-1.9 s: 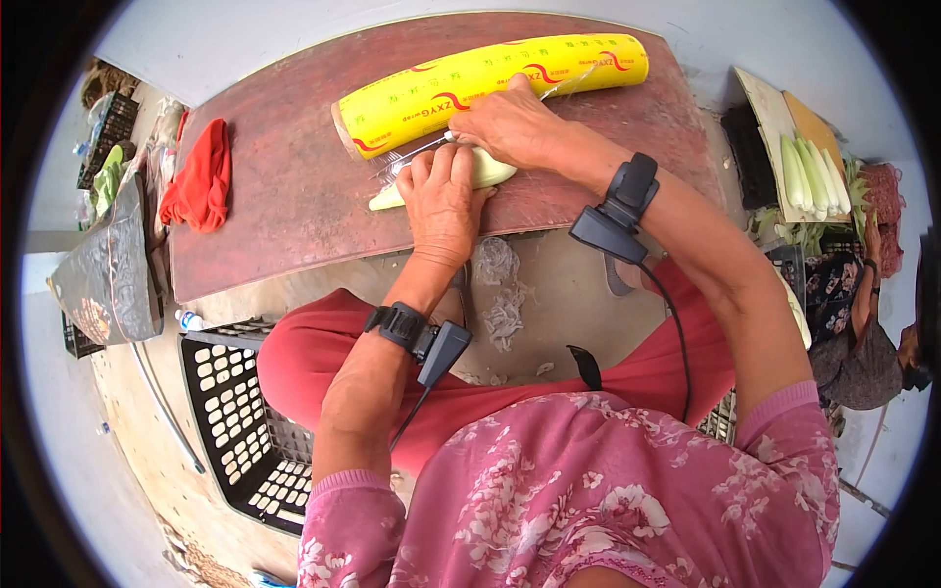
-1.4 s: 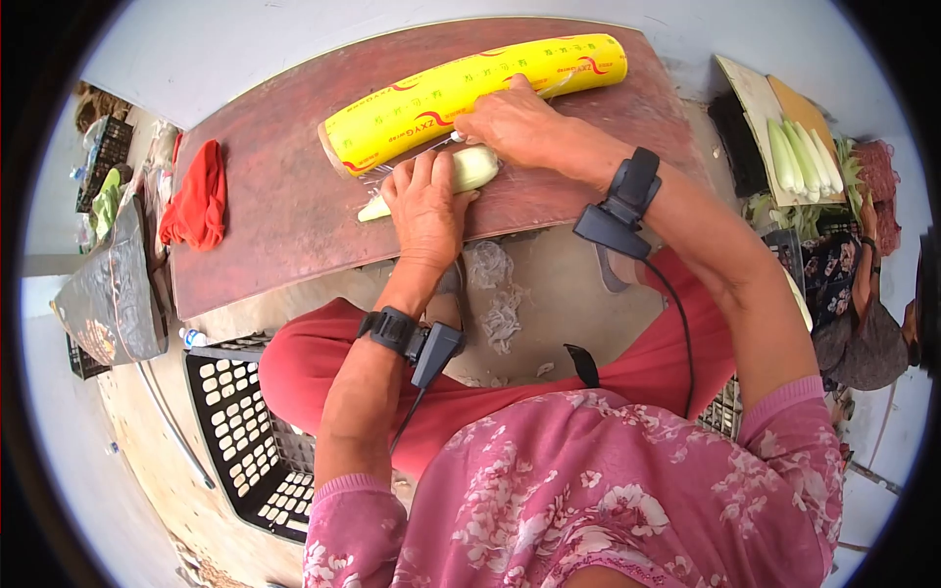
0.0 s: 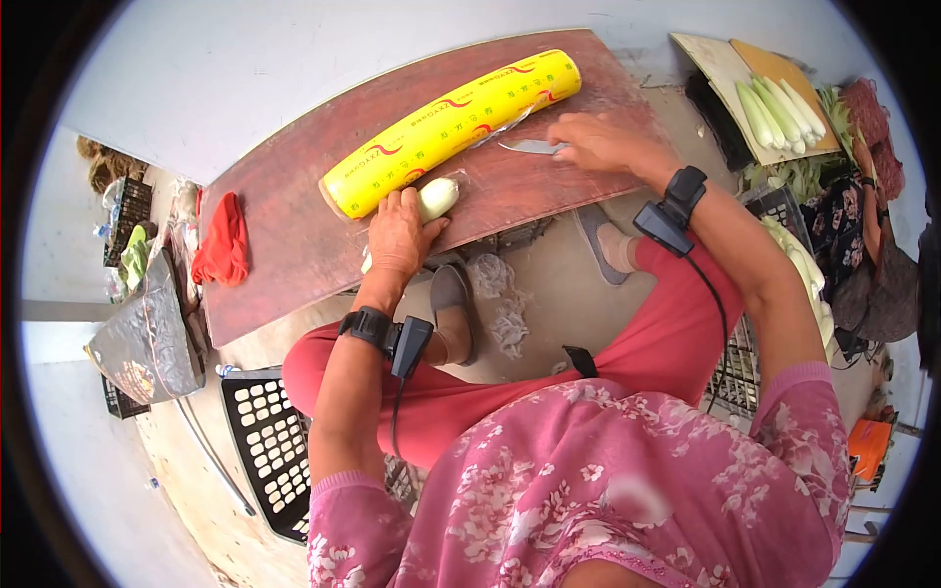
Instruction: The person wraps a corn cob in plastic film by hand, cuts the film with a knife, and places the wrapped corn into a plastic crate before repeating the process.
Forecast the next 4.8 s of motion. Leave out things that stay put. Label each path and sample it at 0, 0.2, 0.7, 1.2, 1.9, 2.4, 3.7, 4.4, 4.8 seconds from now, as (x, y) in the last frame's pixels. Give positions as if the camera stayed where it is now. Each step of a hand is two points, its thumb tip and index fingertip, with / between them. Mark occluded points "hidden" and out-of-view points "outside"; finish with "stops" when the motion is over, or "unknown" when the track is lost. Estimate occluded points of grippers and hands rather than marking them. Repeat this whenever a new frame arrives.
pale green corn cob: (418, 215) (425, 214) (443, 138) (468, 115) (410, 98) (385, 99) (386, 94) (373, 95) (383, 93)
small knife with pink handle: (556, 148) (557, 142) (563, 109) stops
left hand: (442, 223)/(415, 198) (448, 208)/(428, 198) (413, 113)/(473, 117) (448, 87)/(500, 91) (422, 73)/(435, 85) (384, 69)/(401, 75) (346, 67)/(405, 58) (349, 61)/(388, 62) (365, 57)/(399, 63)
right hand: (560, 159)/(559, 146) (521, 180)/(505, 154) (476, 114)/(434, 97) (479, 76)/(458, 68) (452, 90)/(464, 84) (432, 170)/(453, 154) (429, 121)/(442, 153) (443, 130)/(458, 129) (445, 137)/(459, 148)

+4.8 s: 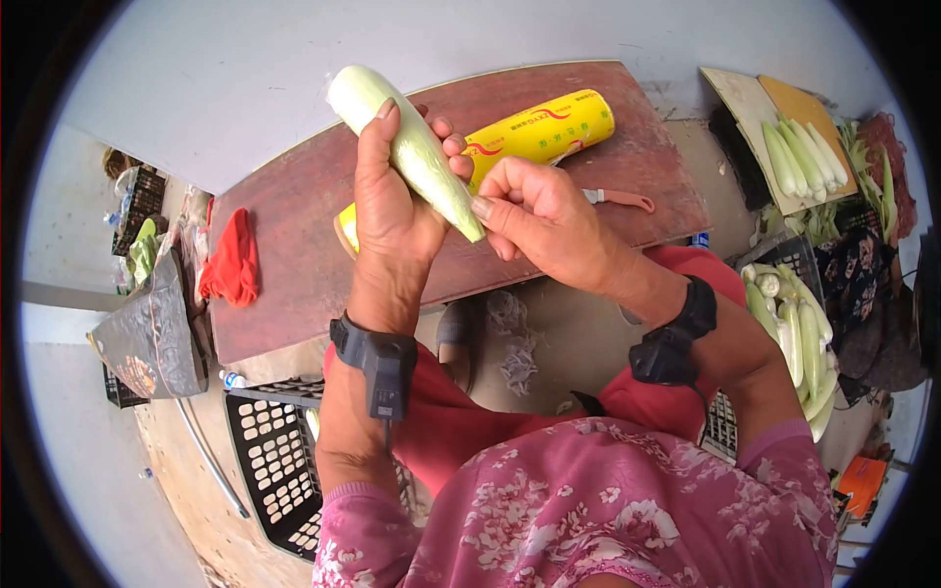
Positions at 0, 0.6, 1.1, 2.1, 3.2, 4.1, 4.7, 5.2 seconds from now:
pale green corn cob: (407, 148) (420, 139) (518, 163) (522, 159) (544, 179) (540, 178) (527, 169) (521, 171)
left hand: (388, 105)/(425, 109) (436, 120)/(456, 115) (553, 201)/(534, 162) (551, 210)/(512, 162) (554, 221)/(520, 176) (548, 210)/(510, 169) (539, 215)/(511, 180) (551, 220)/(531, 161)
right hand: (474, 207)/(488, 219) (492, 209)/(490, 213) (562, 111)/(571, 103) (579, 118)/(574, 113) (599, 96)/(582, 106) (571, 122)/(567, 132) (588, 139)/(574, 126) (610, 133)/(610, 61)

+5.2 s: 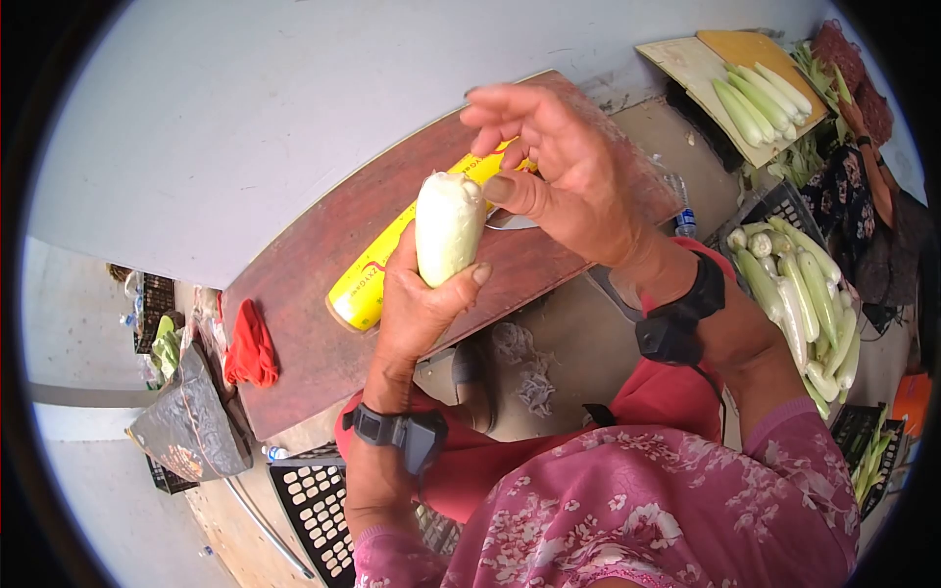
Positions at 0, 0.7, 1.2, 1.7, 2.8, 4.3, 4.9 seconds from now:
pale green corn cob: (448, 231) (447, 248) (439, 263) (472, 283) (485, 276) (486, 257) (498, 238)
left hand: (484, 268)/(458, 217) (471, 277)/(482, 252) (431, 304)/(486, 261) (464, 323)/(503, 291) (495, 315)/(508, 277) (515, 273)/(519, 269) (534, 289)/(527, 263)
right hand: (477, 192)/(473, 114) (450, 247)/(431, 163) (485, 204)/(456, 166) (498, 228)/(504, 212) (486, 213)/(466, 211) (464, 180)/(448, 187) (479, 141)/(464, 161)

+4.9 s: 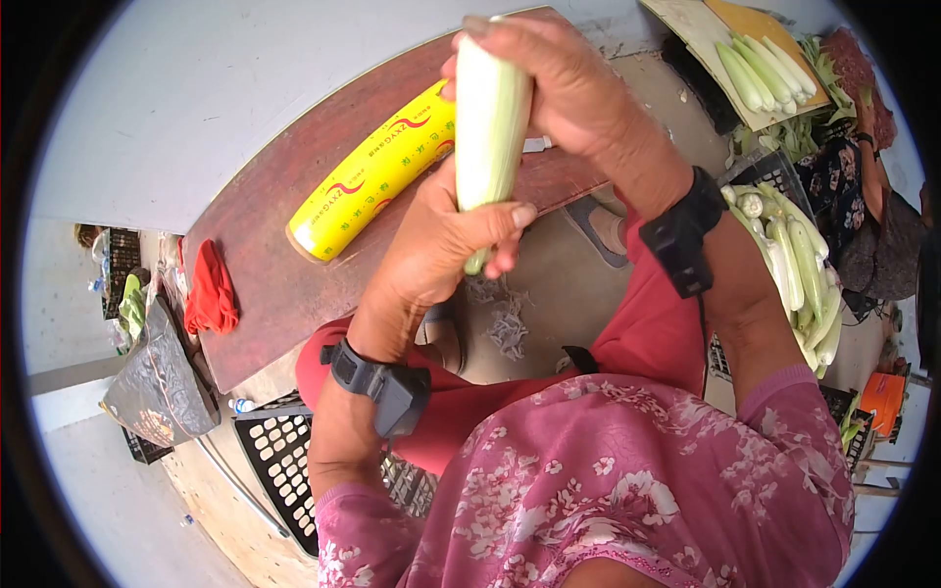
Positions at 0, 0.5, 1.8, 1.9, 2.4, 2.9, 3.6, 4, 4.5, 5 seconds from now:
pale green corn cob: (490, 140) (512, 114) (508, 116) (507, 116) (512, 119) (503, 121) (464, 107) (459, 107) (485, 73) (469, 102)
left hand: (528, 201)/(518, 176) (523, 229)/(520, 207) (506, 208)/(504, 165) (507, 211)/(507, 183) (422, 143)/(464, 138) (531, 197)/(539, 174) (515, 193)/(495, 182) (497, 181)/(480, 158) (561, 245)/(551, 238) (425, 126)/(502, 151)
right hand: (479, 25)/(455, 53) outside/(496, 16) outside/(489, 36) (504, 6)/(486, 34) outside/(483, 25) (501, 21)/(464, 42) outside/(422, 29) (424, 87)/(426, 72) (473, 10)/(457, 12) (442, 51)/(432, 53)

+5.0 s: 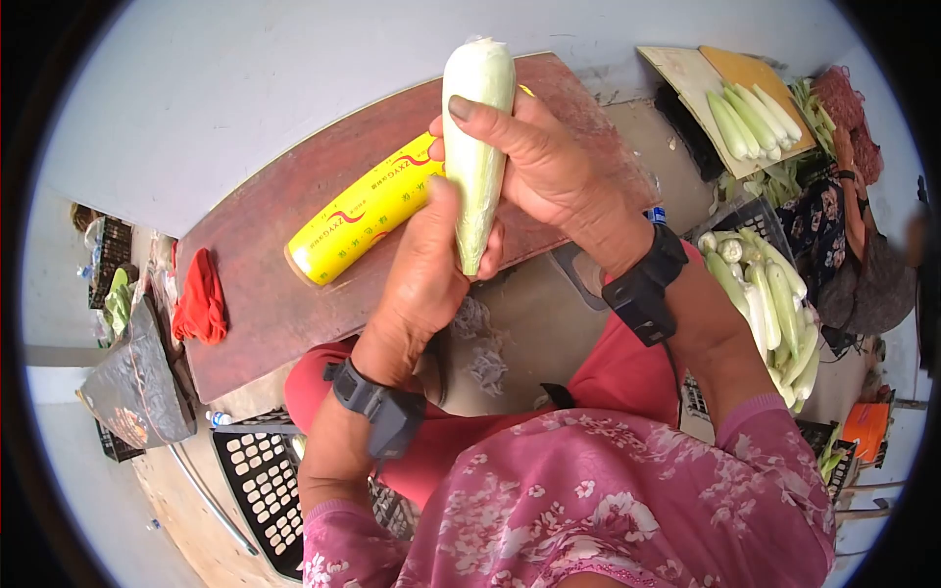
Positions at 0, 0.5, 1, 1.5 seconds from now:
pale green corn cob: (476, 151) (482, 141) (500, 124) (448, 161)
left hand: (435, 169)/(500, 198) (506, 227)/(497, 198) (488, 283)/(484, 251) (510, 229)/(482, 200)
right hand: (459, 104)/(447, 102) (465, 105)/(454, 94) (478, 83)/(472, 80) (423, 186)/(414, 122)

